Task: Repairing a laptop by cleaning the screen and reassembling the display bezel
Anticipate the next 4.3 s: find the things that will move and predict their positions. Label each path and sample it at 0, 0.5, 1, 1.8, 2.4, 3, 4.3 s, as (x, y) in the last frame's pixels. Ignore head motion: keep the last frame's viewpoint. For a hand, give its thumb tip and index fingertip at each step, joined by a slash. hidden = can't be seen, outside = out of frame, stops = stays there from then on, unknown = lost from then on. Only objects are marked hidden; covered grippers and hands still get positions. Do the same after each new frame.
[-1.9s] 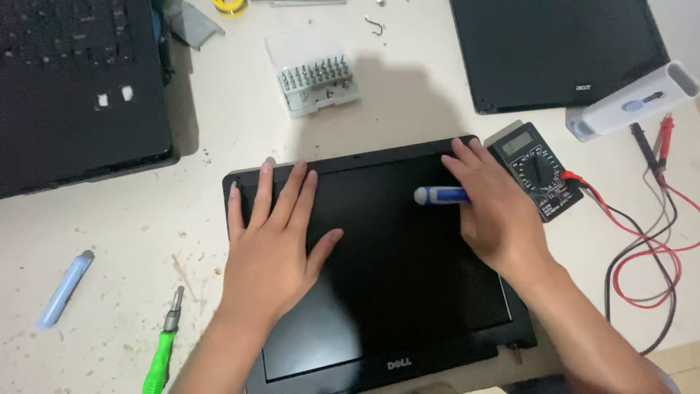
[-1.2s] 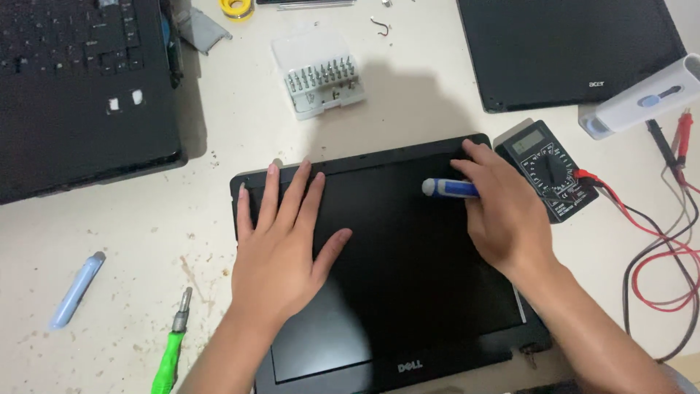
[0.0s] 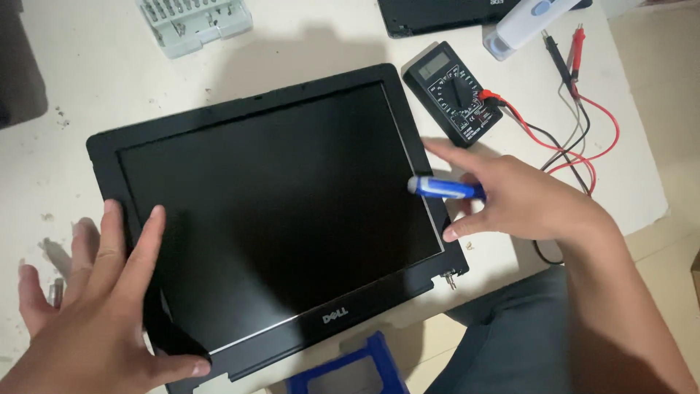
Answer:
black Dell laptop display assembly: (279, 219) (278, 218) (276, 220) (291, 216) (296, 219) (295, 217) (298, 213)
blue-handled screwdriver: (476, 192) (471, 175) (466, 190) (469, 166) (402, 118) (402, 108) (341, 86)
left hand: (217, 360)/(155, 210) (142, 256)/(115, 225) (155, 254)/(129, 232) (142, 227)/(115, 234) (171, 182)/(141, 124) (193, 169)/(171, 114) (238, 93)/(244, 96)
right hand: (448, 240)/(424, 143) (428, 205)/(445, 192) (431, 212)/(455, 206) (433, 182)/(457, 190) (367, 113)/(385, 64) (374, 98)/(384, 65) (312, 91)/(301, 76)

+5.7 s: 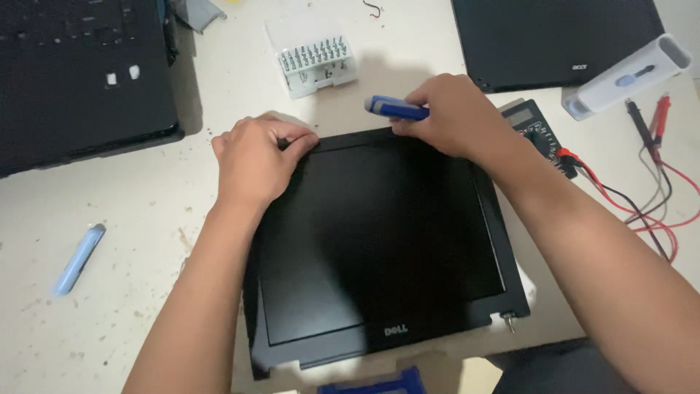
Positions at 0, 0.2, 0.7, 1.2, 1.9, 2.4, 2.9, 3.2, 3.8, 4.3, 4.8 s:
blue-handled screwdriver: (421, 114) (486, 113) (519, 179) (529, 190) (526, 203) (697, 123) (402, 258) (302, 206) (202, 216) (341, 244) (387, 275)
white cleaning brush tool: (626, 78) (626, 78) (626, 78) (626, 78) (626, 78) (626, 78) (626, 78) (626, 78) (626, 69) (399, 214) (398, 227)
black multimeter with test leads: (538, 142) (538, 142) (538, 142) (538, 142) (538, 142) (538, 142) (538, 142) (534, 139) (556, 151) stops
left hand: (312, 137)/(315, 137) (257, 145)/(265, 134) (239, 213)/(234, 211) (236, 225)/(236, 227) (239, 240)/(230, 235) (230, 221)/(225, 214) (376, 281)/(380, 245) (284, 247)/(283, 218) (222, 253)/(221, 233) (387, 288)/(351, 262) (364, 276)/(355, 259)
right hand: (396, 123)/(407, 116) (440, 112)/(447, 121) (483, 187)/(498, 193) (498, 204)/(509, 220) (494, 216)/(506, 227) (649, 110)/(644, 126) (448, 247)/(442, 239) (514, 161)/(550, 108) (603, 84)/(636, 64) (401, 242)/(413, 194) (399, 282)/(407, 232)

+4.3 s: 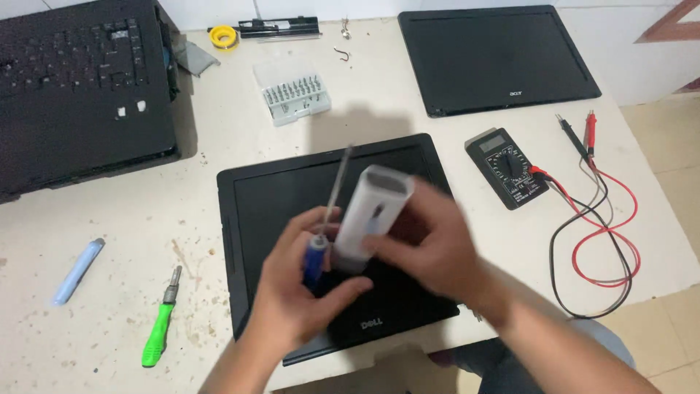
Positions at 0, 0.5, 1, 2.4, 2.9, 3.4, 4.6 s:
blue-handled screwdriver: (319, 241) (361, 269) (502, 183) (475, 185) (469, 191) (476, 184) (467, 194)
white cleaning brush tool: (370, 217) (374, 226) (164, 192) (100, 243) (100, 243) (100, 243) (299, 241)
left hand: (359, 275)/(329, 257) (343, 274)/(334, 258) (188, 225)/(144, 203) (252, 259)/(223, 252) (241, 257)/(223, 257) (232, 253)/(220, 257) (281, 242)/(235, 203)
right hand: (372, 239)/(380, 199) (370, 271)/(375, 228) (526, 161)/(512, 167) (444, 194)/(453, 195) (444, 198)/(456, 203) (449, 194)/(460, 203) (370, 265)/(359, 204)

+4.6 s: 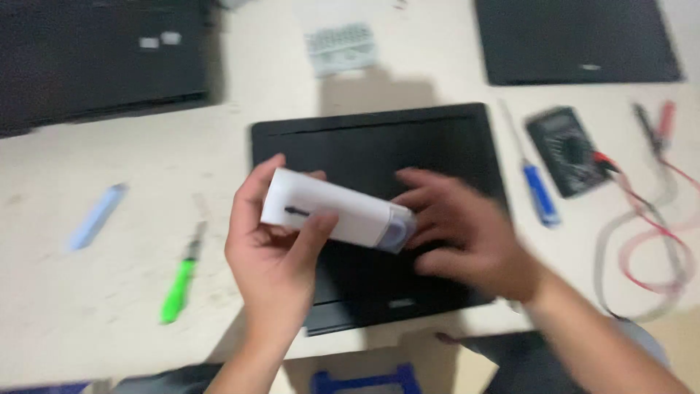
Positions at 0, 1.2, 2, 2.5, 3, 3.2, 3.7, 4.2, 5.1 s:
black Dell laptop display assembly: (381, 213) (362, 221) (361, 219) (366, 220) (371, 218) (379, 220) (372, 215) (369, 214) (379, 217)
white cleaning brush tool: (337, 211) (541, 151) (542, 176) (535, 155) (527, 114) (485, 110) (299, 136) (301, 271) (306, 112)
left hand: (327, 212)/(275, 163) (262, 196)/(253, 162) (260, 199)/(256, 165) (258, 198)/(256, 165) (257, 197)/(259, 164) (257, 194)/(261, 163) (223, 207)/(216, 211) (228, 206)/(213, 213) (259, 210)/(249, 189)
right hand: (420, 247)/(409, 177) (507, 187)/(512, 157) (507, 204)/(517, 170) (498, 199)/(509, 158) (478, 139)/(501, 115) (440, 144)/(459, 113) (264, 176)/(267, 134) (257, 335)/(245, 278) (265, 149)/(282, 109)

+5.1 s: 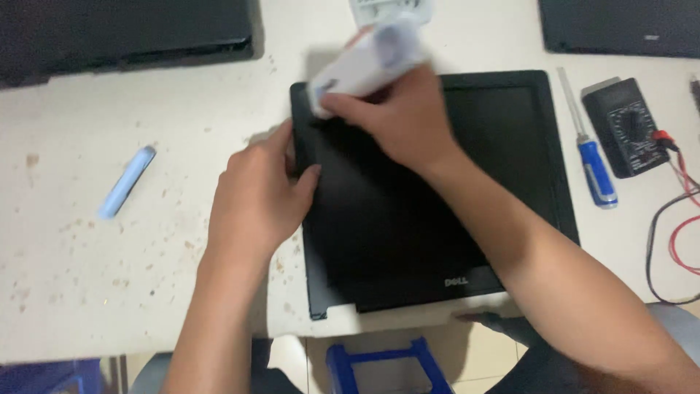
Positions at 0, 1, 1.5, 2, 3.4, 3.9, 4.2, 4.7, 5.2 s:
black Dell laptop display assembly: (432, 186) (418, 191) (406, 188) (415, 190) (434, 185) (434, 185) (433, 185) (424, 189) (420, 190)
white cleaning brush tool: (364, 66) (378, 118) (632, 227) (414, 304) (347, 134) (247, 155) (199, 165) stops
left hand: (310, 174)/(298, 151) (315, 168)/(298, 157) (308, 166)/(291, 161) (316, 162)/(291, 156) (347, 145)/(293, 83) unknown
right hand: (326, 104)/(349, 57) (353, 155)/(368, 118) (582, 238)/(613, 204) (377, 335)/(369, 272) (551, 225)/(530, 145) (618, 135)/(621, 127) (565, 173)/(568, 163) (560, 175)/(560, 181) (556, 172)/(561, 190)

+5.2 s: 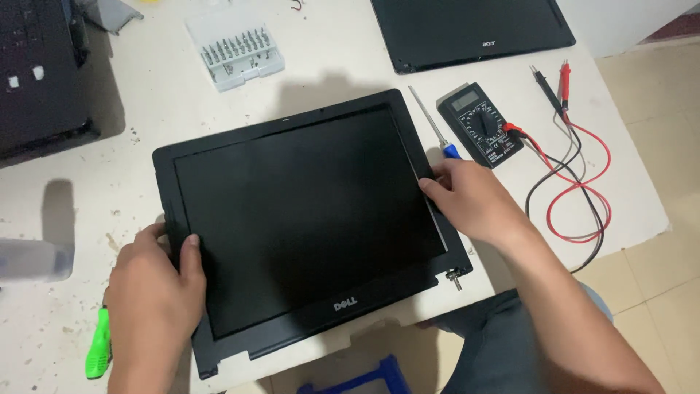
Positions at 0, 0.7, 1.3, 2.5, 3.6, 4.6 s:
black Dell laptop display assembly: (311, 222) (294, 198) (295, 207) (288, 204) (472, 1) outside
left hand: (190, 242)/(162, 227) (149, 226)/(155, 195) (164, 230)/(158, 195) (129, 221)/(150, 203) (395, 24)/(383, 38) unknown
right hand: (421, 182)/(433, 196) (448, 134)/(427, 153) (450, 136)/(422, 143) (445, 155)/(432, 150) outside outside

